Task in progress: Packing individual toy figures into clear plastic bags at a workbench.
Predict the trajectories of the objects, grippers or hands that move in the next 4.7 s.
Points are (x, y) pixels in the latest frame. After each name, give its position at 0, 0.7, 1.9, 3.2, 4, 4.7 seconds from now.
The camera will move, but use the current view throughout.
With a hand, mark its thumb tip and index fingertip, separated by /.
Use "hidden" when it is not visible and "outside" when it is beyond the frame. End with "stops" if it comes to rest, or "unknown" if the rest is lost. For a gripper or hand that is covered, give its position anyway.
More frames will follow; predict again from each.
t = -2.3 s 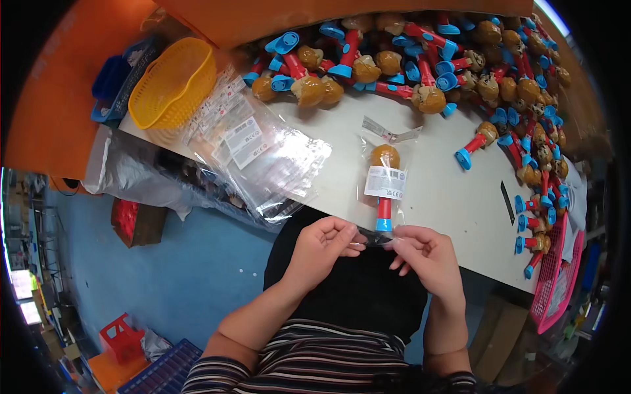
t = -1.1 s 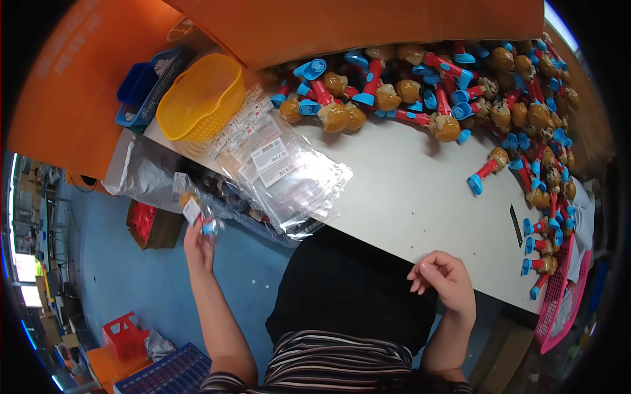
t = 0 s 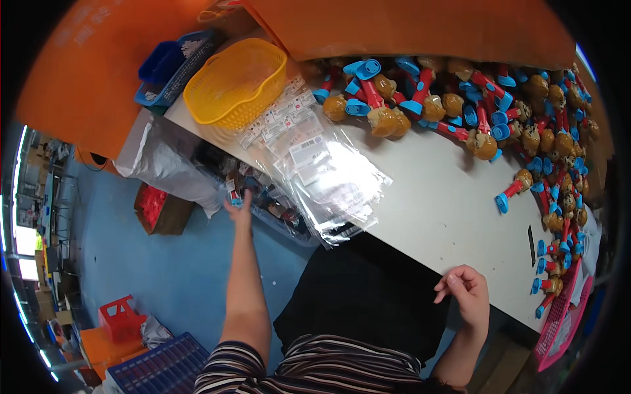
clear plastic bag with label: (314, 169) (314, 169) (346, 190) (352, 182) (372, 186) (376, 184)
left hand: (247, 193)/(222, 199) (211, 158)/(211, 155) (380, 228)/(374, 198) (391, 217)/(392, 194) (381, 232)/(398, 214) (389, 220)/(388, 216)
right hand: (450, 275)/(445, 280) (458, 270)/(451, 278) (387, 236)/(378, 238) (403, 211)/(397, 214) (490, 141)/(476, 120) (470, 228)/(466, 213)

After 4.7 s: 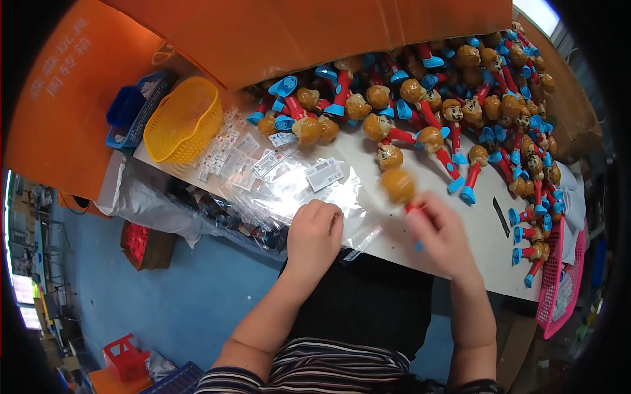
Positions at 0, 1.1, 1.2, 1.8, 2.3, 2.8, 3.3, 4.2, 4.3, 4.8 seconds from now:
red and blue toy figure: (407, 209) (365, 219) (366, 217) (368, 214) (353, 211) (336, 203) (321, 188) (317, 186) (319, 183) (312, 178)
left hand: (339, 218)/(336, 214) (356, 220)/(354, 210) (358, 220)/(357, 209) (354, 221)/(352, 212) (352, 234)/(351, 227) (349, 239)/(347, 229) (347, 238)/(347, 231) (336, 237)/(333, 229) (334, 236)/(331, 229) (322, 237)/(318, 233)
right hand: (415, 211)/(410, 198) (370, 232)/(375, 218) (369, 232)/(374, 218) (386, 248)/(395, 229) (370, 242)/(387, 227) (359, 235)/(371, 203) (350, 223)/(355, 198) (341, 229)/(348, 213) (337, 227)/(346, 213) (322, 218)/(337, 212)

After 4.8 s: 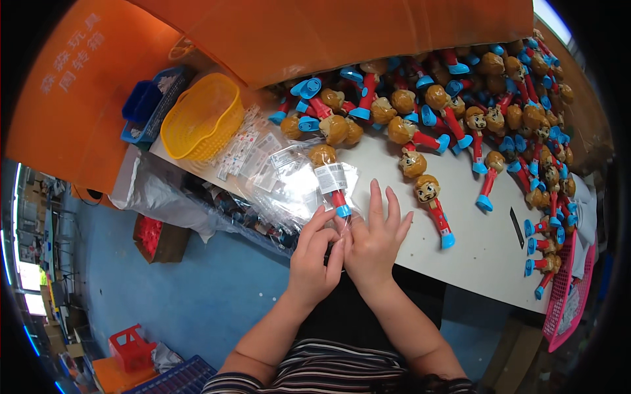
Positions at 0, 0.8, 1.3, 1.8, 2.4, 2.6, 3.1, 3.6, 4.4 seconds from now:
left hand: (341, 242)/(337, 237) (368, 249)/(368, 239) (367, 244)/(369, 239) (363, 262)/(363, 258) (369, 247)/(370, 241) (365, 255)/(364, 253) (181, 151)/(190, 161) (264, 147)/(264, 139) (321, 247)/(324, 242)
right hand: (342, 222)/(356, 216) (378, 232)/(375, 234) (377, 231)/(371, 236) (377, 225)/(374, 232) (374, 228)/(370, 233) (378, 223)/(374, 228) (380, 224)/(377, 230) (386, 226)/(380, 233) (390, 238)/(379, 221)

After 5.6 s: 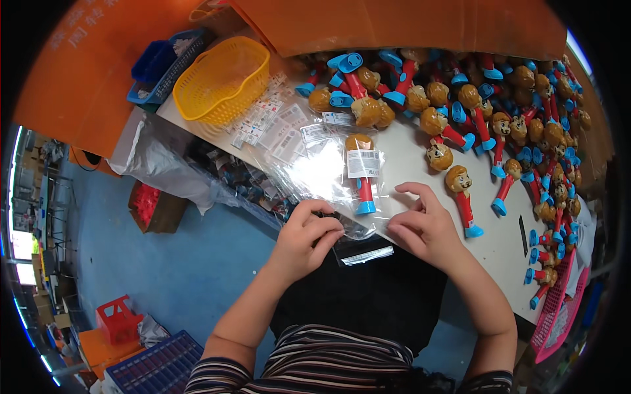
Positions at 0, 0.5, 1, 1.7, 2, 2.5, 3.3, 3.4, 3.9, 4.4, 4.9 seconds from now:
red and blue toy figure: (363, 174) (364, 175) (371, 180) (375, 184) (376, 180) (361, 193) (212, 87) stops
clear plastic bag with label: (363, 174) (364, 175) (371, 179) (375, 183) (376, 179) (362, 190) (210, 81) stops
clear plastic bag with label: hidden hidden hidden hidden hidden hidden (366, 173) (367, 172) (375, 191) (373, 195) (371, 187)
left hand: (335, 236)/(337, 228) (346, 241)/(352, 227) (354, 237)/(355, 234) (359, 232)/(350, 215) (357, 224)/(345, 203) (357, 200)/(341, 178) (359, 179)/(344, 145) (383, 212)/(375, 180) (389, 245)/(396, 229) (392, 244)/(401, 221) (383, 226)/(388, 220)
right hand: (396, 232)/(398, 226) (402, 220)/(395, 223) (407, 218)/(402, 219) (409, 221)/(409, 217) (403, 220)/(400, 216) (395, 232)/(393, 228) (435, 239)/(435, 235) (436, 245)/(433, 244) (393, 251)/(378, 249) (401, 234)/(399, 239) (463, 226)/(479, 217)

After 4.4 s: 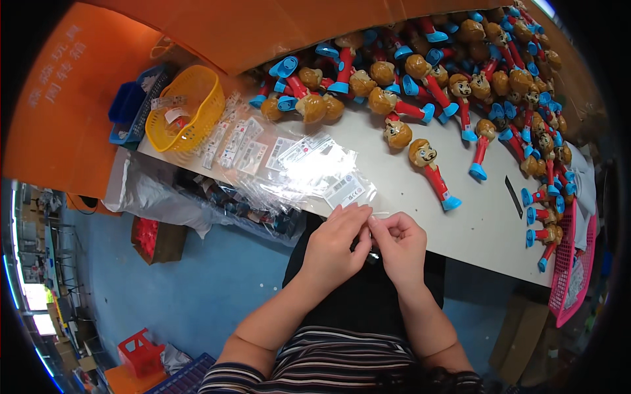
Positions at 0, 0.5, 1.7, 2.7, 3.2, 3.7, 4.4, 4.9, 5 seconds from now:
red and blue toy figure: (433, 172) (435, 174) (403, 227) (385, 228) (385, 219) (363, 208) (349, 199) (335, 193) (328, 193)
clear plastic bag with label: (337, 187) (334, 180) (348, 176) (342, 177) (345, 180) (339, 194) (336, 186) (330, 190) (324, 192)
left hand: (366, 232)/(369, 208) (355, 215)/(357, 209) (372, 206)/(374, 198) (376, 222)/(375, 214) (380, 220)/(381, 213) (389, 235)/(390, 226) (380, 231)/(380, 225) (375, 247)/(377, 241) (372, 248)/(375, 241)
right hand: (374, 220)/(374, 226) (442, 200)/(458, 188) (411, 246)/(418, 232) (392, 265)/(410, 242) (395, 249)/(414, 235) (391, 239)/(408, 226) (380, 241)/(388, 234) (371, 237)/(374, 224) (367, 236)/(369, 219)

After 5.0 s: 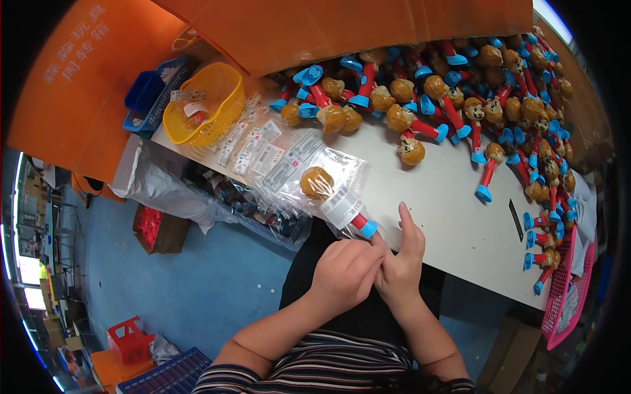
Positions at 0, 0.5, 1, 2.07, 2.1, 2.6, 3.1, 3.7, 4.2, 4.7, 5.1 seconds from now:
red and blue toy figure: (340, 202) (375, 202) (367, 197) (372, 194) (374, 195) (373, 199) (376, 196) (380, 198) (379, 200) stops
clear plastic bag with label: (336, 200) (372, 200) (369, 197) (373, 194) (375, 194) (374, 197) (377, 195) (380, 197) (380, 199) stops
left hand: (378, 258)/(381, 252) (392, 264)/(400, 252) (377, 279)/(384, 271) (374, 278)/(373, 274) (371, 280)/(369, 275) (388, 277)/(394, 266) (385, 277)/(383, 272) (158, 118)/(166, 112) (258, 145)/(252, 130) (346, 262)/(364, 257) (347, 261)/(356, 252)
right hand: (373, 246)/(377, 230) (386, 264)/(388, 245) (398, 266)/(397, 254) (400, 256)/(392, 257) (402, 254)/(395, 255) (399, 259)/(392, 258) (403, 256)/(395, 257) (408, 251)/(400, 258) (407, 261)/(403, 260) (404, 264)/(399, 256) (401, 261)/(398, 253)

